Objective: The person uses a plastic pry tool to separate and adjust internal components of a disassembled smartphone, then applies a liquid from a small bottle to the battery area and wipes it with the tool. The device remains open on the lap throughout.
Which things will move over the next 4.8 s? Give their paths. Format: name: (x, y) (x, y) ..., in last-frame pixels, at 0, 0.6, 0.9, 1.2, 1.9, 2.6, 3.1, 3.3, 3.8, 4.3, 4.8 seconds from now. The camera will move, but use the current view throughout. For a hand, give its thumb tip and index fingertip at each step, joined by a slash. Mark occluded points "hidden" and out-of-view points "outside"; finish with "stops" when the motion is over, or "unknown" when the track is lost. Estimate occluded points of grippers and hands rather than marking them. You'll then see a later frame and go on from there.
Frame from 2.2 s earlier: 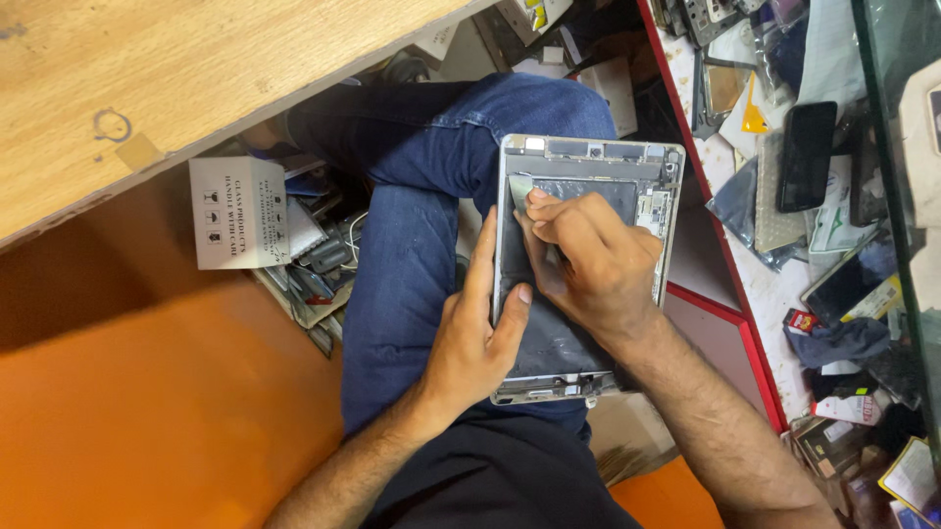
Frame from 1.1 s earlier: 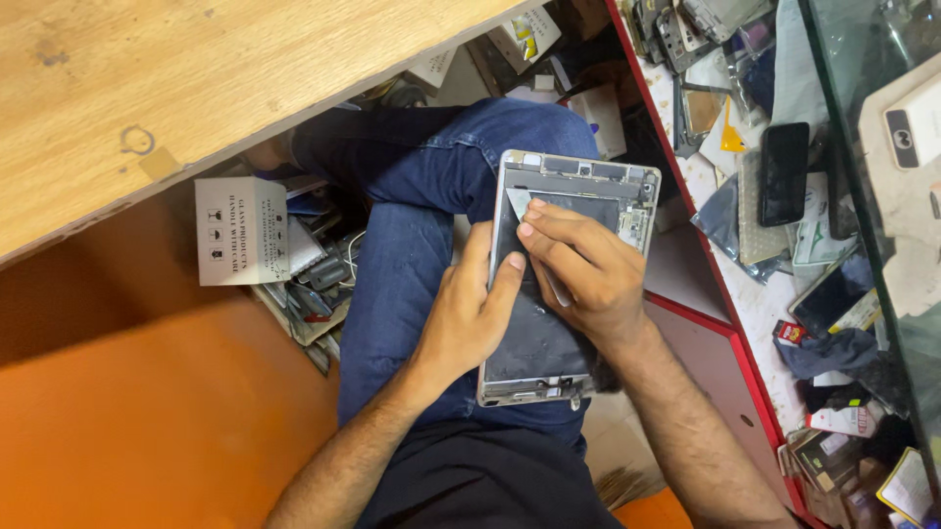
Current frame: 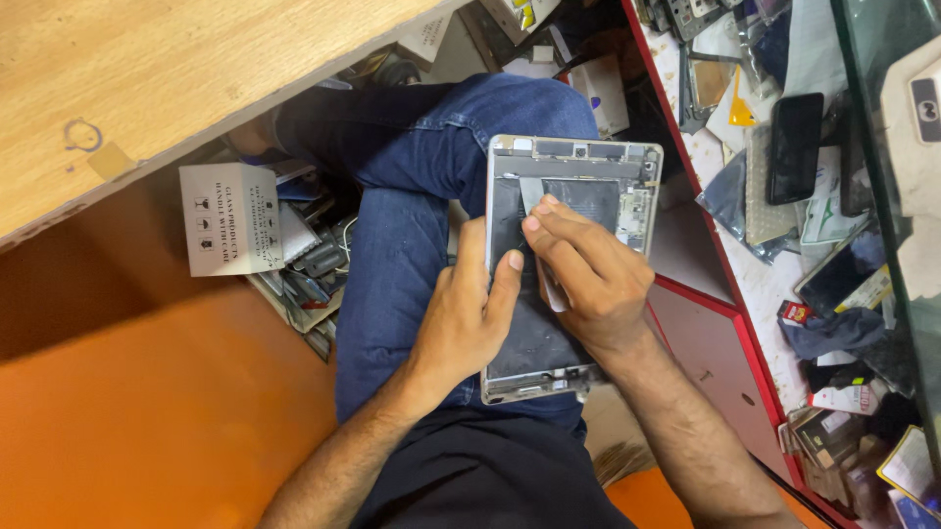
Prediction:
opened silver tablet with exposed battery: (568, 272) (568, 275) (564, 273) (567, 274) (554, 267) (550, 269) (547, 267) (547, 268) (546, 270) (543, 268) (540, 265)
flat metal pry tool: (544, 248) (568, 234) (549, 246) (549, 248) (595, 177) (565, 125) (561, 71) (554, 91) (564, 80) (613, 136) (626, 141)
left hand: (514, 258)/(508, 223) (513, 262)/(505, 228) (510, 257)/(502, 223) (514, 259)/(507, 226) (510, 251)/(504, 225) (510, 251)/(498, 218) (508, 248)/(495, 206) (506, 250)/(496, 211) (508, 253)/(496, 208) (507, 253)/(498, 212) (503, 245)/(500, 216)
right hand: (538, 228)/(531, 219) (539, 218)/(551, 212) (538, 229)/(534, 221) (537, 234)/(532, 229) (550, 174)/(558, 160) (527, 136)/(533, 123) (522, 112)/(528, 100) (519, 128)/(529, 112) (530, 120)/(534, 106) (565, 144)/(579, 135) (582, 146)/(593, 128)

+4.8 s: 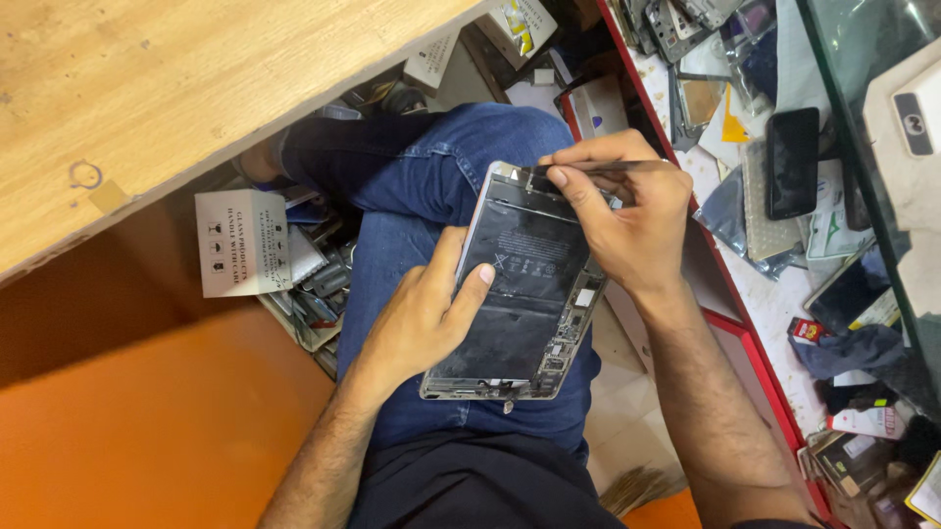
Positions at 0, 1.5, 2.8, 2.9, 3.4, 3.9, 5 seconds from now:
flat metal pry tool: (600, 166) (584, 168) (590, 110) (591, 108) (611, 192) hidden (532, 219)
left hand: (485, 268)/(483, 239) (511, 254)/(485, 247) (509, 259)/(487, 248) (508, 257)/(487, 247) (511, 251)/(488, 243) (514, 244)/(483, 232) outside
right hand: (558, 171)/(567, 154) (538, 167)/(540, 158) (530, 152)/(541, 140) (533, 154)/(542, 143) (551, 181)/(564, 170) (532, 174)/(536, 178) (505, 168)/(522, 171)

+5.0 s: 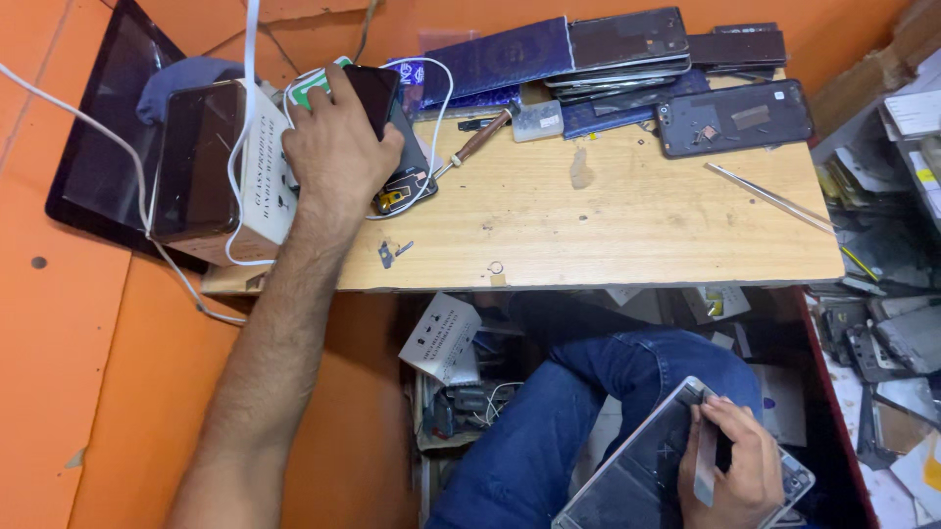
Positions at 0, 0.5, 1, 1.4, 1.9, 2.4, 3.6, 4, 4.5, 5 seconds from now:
opened silver tablet with exposed battery: (679, 492) (684, 486) (682, 462) (681, 469) (683, 471) (687, 471) (682, 475) (680, 477) (689, 484) (682, 483)
flat metal pry tool: (706, 453) (706, 449) (710, 438) (716, 443) (723, 446) (727, 445) (723, 450) (721, 450) (723, 451) (715, 451)
black smartphone with working screen: (365, 112) (364, 112) (359, 112) (378, 120) (382, 147) (379, 150) (382, 155) (398, 162) (377, 136) (373, 130)
left hand: (391, 131)/(325, 65) (395, 133)/(324, 69) (381, 153)/(299, 71) (396, 179)/(315, 76) (361, 172)/(335, 124) (339, 224)/(344, 194) (409, 203)/(319, 113) (422, 217)/(337, 124) (405, 179)/(337, 115) (399, 157)/(336, 125)
right hand: (697, 402)/(712, 410) (698, 400)/(715, 405) (694, 410)/(717, 401) (705, 407)/(723, 407) (709, 403)/(721, 418) (716, 407)/(725, 420) (709, 407)/(723, 419) (706, 404)/(729, 412) (710, 441)/(717, 404) (697, 406)/(714, 413)

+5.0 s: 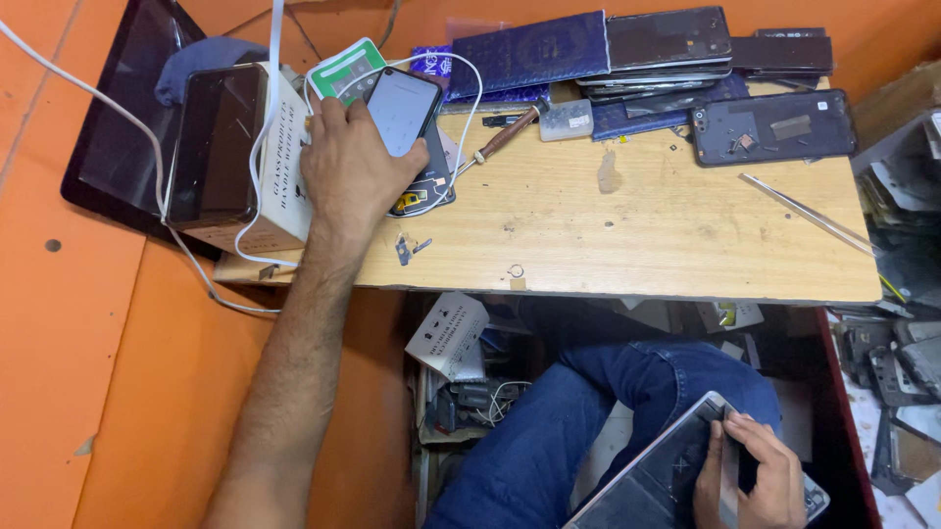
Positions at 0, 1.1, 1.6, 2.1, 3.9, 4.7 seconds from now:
opened silver tablet with exposed battery: (692, 500) (676, 515) (659, 489) (657, 479) (686, 513) (693, 511)
flat metal pry tool: (729, 469) (747, 501) outside (848, 494) hidden outside
small squeeze bottle with green nozzle: hidden hidden hidden hidden outside (822, 483)
left hand: (419, 150)/(356, 113) (665, 453)/(664, 420) (642, 410)/(649, 397) (634, 400)/(643, 390) (666, 424)/(676, 424) (675, 425)/(685, 432)
right hand: (712, 421)/(730, 430) (720, 449)/(737, 453) (860, 526)/outside (804, 466)/(818, 460) outside (790, 486)/(829, 458)

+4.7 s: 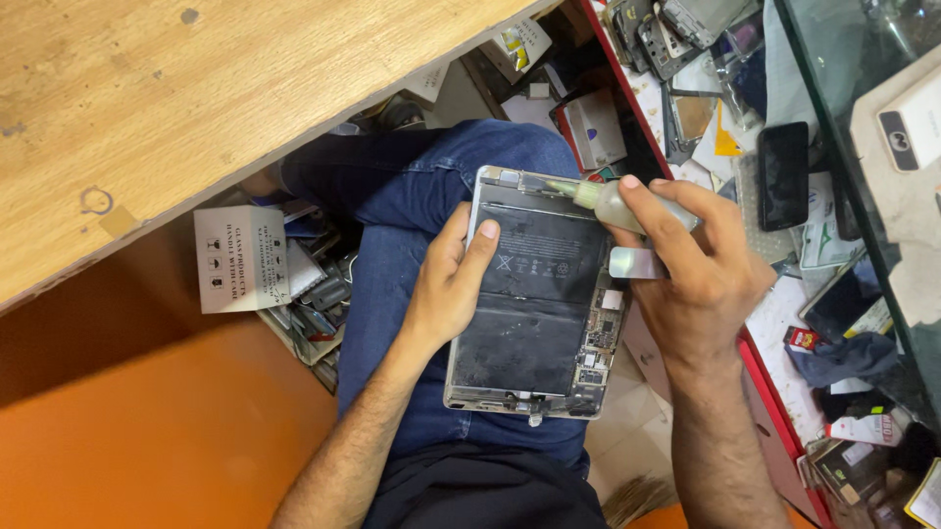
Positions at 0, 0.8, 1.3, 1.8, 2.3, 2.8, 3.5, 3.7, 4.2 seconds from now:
flat metal pry tool: (654, 263) (638, 266) (652, 265) (656, 281) (660, 286) (666, 301) (667, 318) (669, 319) (698, 320)
small squeeze bottle with green nozzle: (629, 206) (616, 209) (631, 209) (633, 224) (632, 233) (633, 249) (645, 257) (647, 257) (671, 262)
right hand: (606, 223)/(628, 180) (601, 221)/(612, 191) (609, 215)/(623, 188) (613, 237)/(630, 205) (612, 243)/(632, 219) (613, 259)/(632, 233) (636, 266)/(642, 245) (641, 267)/(646, 251) (658, 266)/(672, 241)

